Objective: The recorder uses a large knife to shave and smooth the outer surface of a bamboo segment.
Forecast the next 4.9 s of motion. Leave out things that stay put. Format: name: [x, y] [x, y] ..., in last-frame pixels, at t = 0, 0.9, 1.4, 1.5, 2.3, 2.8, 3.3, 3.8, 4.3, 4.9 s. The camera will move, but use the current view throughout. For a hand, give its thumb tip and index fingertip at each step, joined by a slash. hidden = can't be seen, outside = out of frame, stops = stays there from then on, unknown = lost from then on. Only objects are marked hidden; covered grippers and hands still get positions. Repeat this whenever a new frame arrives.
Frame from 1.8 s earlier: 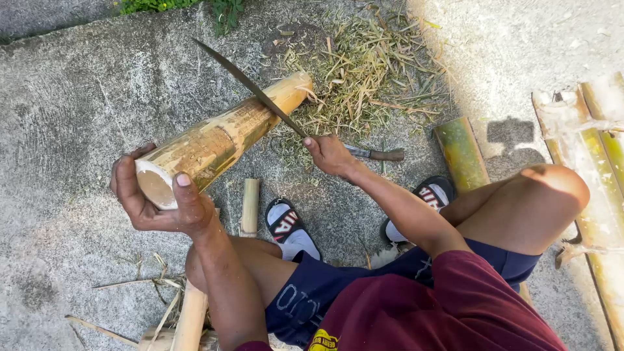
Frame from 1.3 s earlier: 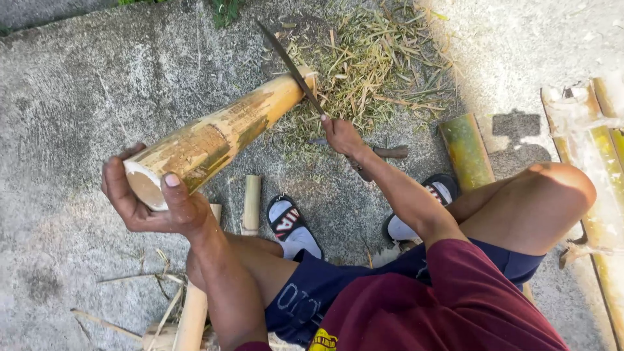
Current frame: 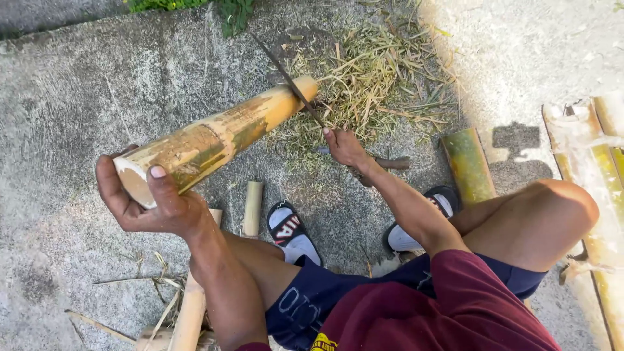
partly shaved thick bamboo segment: [216, 138] [219, 138] [216, 141] [217, 143] [208, 141] [191, 137] [211, 133] [220, 132] [252, 149] [276, 162]
long dark machete: [303, 98] [276, 102] [271, 107] [284, 105] [324, 96] [345, 113] [357, 109] [342, 110] [302, 131] [261, 160]
left hand: [155, 171]/[105, 161] [163, 170]/[111, 161] [157, 175]/[106, 165] [155, 177]/[108, 167] [154, 167]/[106, 158] [139, 163]/[90, 154] [197, 140]/[136, 144] [205, 151]/[144, 143] [267, 169]/[211, 158] [295, 212]/[238, 195]
right hand: [329, 129]/[335, 148] [312, 140]/[320, 156] [312, 137]/[323, 155] [314, 141]/[319, 154] [342, 119]/[352, 139] [352, 139]/[355, 139] [370, 149]/[359, 145] [355, 147]/[353, 155] [331, 169]/[330, 172] [312, 201]/[314, 195]

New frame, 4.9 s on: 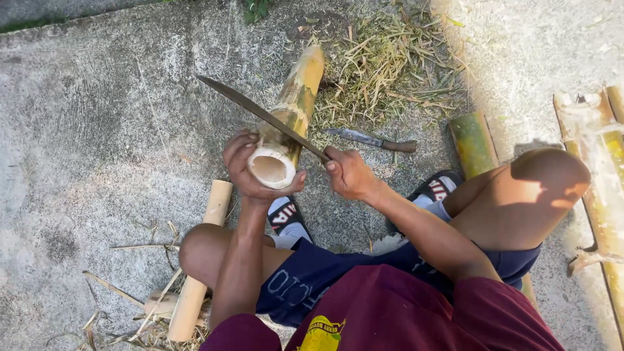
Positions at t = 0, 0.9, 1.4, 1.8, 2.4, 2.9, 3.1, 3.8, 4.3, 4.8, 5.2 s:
partly shaved thick bamboo segment: [291, 119] [292, 112] [289, 109] [292, 112] [290, 107] [286, 107] [285, 110] [278, 105] [277, 107] [278, 106] [280, 99]
long dark machete: [278, 125] [286, 115] [273, 113] [260, 140] [268, 129] [281, 105] [300, 99] [278, 99] [258, 108] [297, 93] [280, 84]
left hand: [307, 172]/[253, 146] [303, 172]/[247, 143] [300, 172]/[243, 140] [301, 170]/[247, 143] [293, 167]/[237, 141] [297, 166]/[236, 138] [300, 172]/[239, 136] [286, 162]/[229, 126] [280, 157]/[225, 123] [282, 166]/[222, 127] [291, 160]/[225, 122]
right hand: [324, 165]/[327, 165] [323, 162]/[329, 162] [324, 152]/[328, 157] [321, 155]/[326, 157] [319, 166]/[320, 164] [325, 147]/[326, 159] [327, 142]/[329, 153] [317, 135]/[320, 148] [307, 143]/[313, 145] [327, 114]/[328, 132] [317, 140]/[321, 153]

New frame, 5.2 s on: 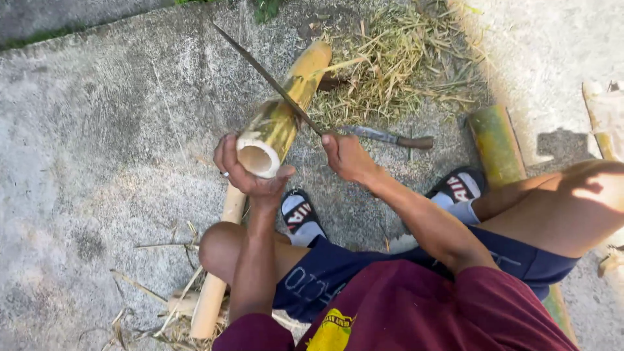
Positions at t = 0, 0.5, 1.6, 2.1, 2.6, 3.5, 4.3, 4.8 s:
long dark machete: [285, 95] [252, 136] [300, 99] [314, 103] [327, 112] [275, 115] [260, 140] [278, 111]
left hand: [296, 171]/[232, 137] [292, 175]/[228, 144] [284, 171]/[225, 140] [279, 161]/[228, 133] [276, 150]/[234, 132] [281, 167]/[238, 144] [280, 166]/[236, 147] [273, 168]/[235, 140]
right hand: [324, 148]/[328, 160] [315, 162]/[321, 170] [329, 125]/[334, 139] [337, 135]/[343, 147] [350, 143]/[354, 158] [317, 152]/[323, 166] [315, 167]/[320, 174] [315, 149]/[323, 162]

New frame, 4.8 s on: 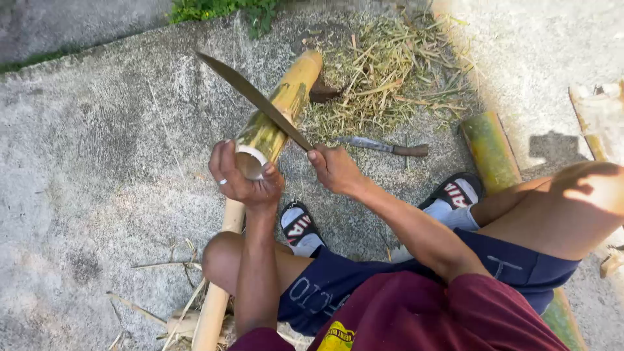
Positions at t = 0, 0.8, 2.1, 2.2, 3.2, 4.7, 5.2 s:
partly shaved thick bamboo segment: [278, 117] [272, 124] [279, 125] [279, 131] [280, 125] stops
long dark machete: [271, 112] [301, 103] [276, 114] [270, 125] [270, 122] [286, 115] [260, 146]
left hand: [269, 167]/[230, 140] [257, 165]/[217, 135] [288, 172]/[236, 146] [285, 172]/[233, 148] [291, 175]/[241, 146] [290, 193]/[238, 146] [292, 190]/[242, 148]
right hand: [310, 148]/[318, 162] [327, 136]/[332, 150] [316, 159]/[322, 171] [316, 160]/[321, 172] [316, 168]/[319, 172] [321, 164]/[327, 173] [320, 179]/[327, 185]

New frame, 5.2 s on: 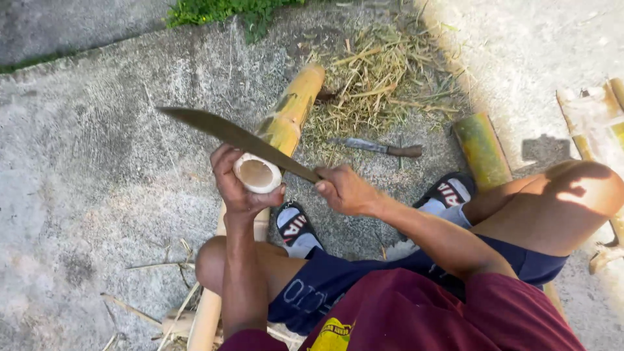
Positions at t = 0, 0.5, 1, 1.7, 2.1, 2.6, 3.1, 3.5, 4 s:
partly shaved thick bamboo segment: [281, 129] [283, 129] [277, 131] [272, 128] [274, 124] [274, 125] [272, 126] [268, 125] [268, 121]
long dark machete: [257, 148] [292, 115] [288, 123] [338, 105] [267, 128] [273, 117] [269, 138] [276, 126] [237, 150]
left hand: [289, 191]/[239, 150] [291, 196]/[245, 152] [284, 191]/[238, 152] [273, 177]/[228, 140] [279, 176]/[227, 141] [279, 174]/[231, 147] [275, 176]/[222, 147] [270, 188]/[216, 149] [254, 178]/[217, 152]
right hand: [316, 180]/[324, 187] [323, 143]/[333, 161] [326, 142]/[335, 157] [350, 123]/[354, 147] [318, 163]/[323, 179] [311, 161]/[316, 167] [318, 173]/[324, 181] [318, 164]/[324, 179] [301, 179]/[308, 181]

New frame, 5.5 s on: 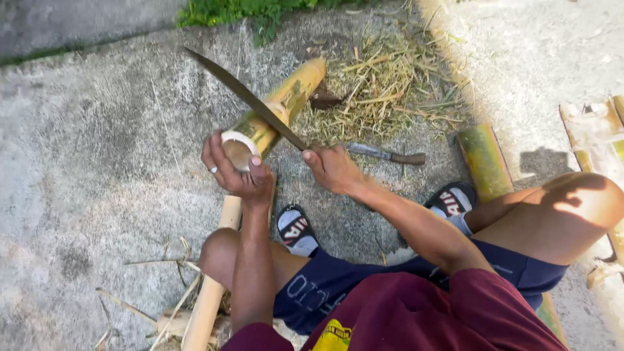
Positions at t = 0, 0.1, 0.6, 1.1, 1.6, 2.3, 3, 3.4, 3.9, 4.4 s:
partly shaved thick bamboo segment: [273, 113] [274, 115] [267, 117] [273, 118] [273, 139] [265, 149] [267, 138] [279, 152] [280, 151] [285, 147]
long dark machete: [265, 113] [245, 139] [266, 112] [268, 124] [297, 129] [328, 129] [328, 147] [284, 154] [269, 155] [288, 151]
left hand: [254, 159]/[215, 132] [259, 162]/[217, 135] [251, 160]/[211, 138] [270, 165]/[218, 141] [258, 151]/[213, 140] [255, 157]/[218, 145] [249, 143]/[217, 136] [267, 174]/[245, 163] [271, 175]/[251, 164] [280, 172]/[255, 161]
right hand: [308, 153]/[316, 166] [304, 161]/[311, 166] [307, 143]/[317, 161] [308, 152]/[316, 158] [326, 157]/[330, 170] [346, 160]/[349, 173] [344, 177]/[340, 170] [317, 178]/[318, 171] [311, 183]/[317, 179] [319, 177]/[322, 174]

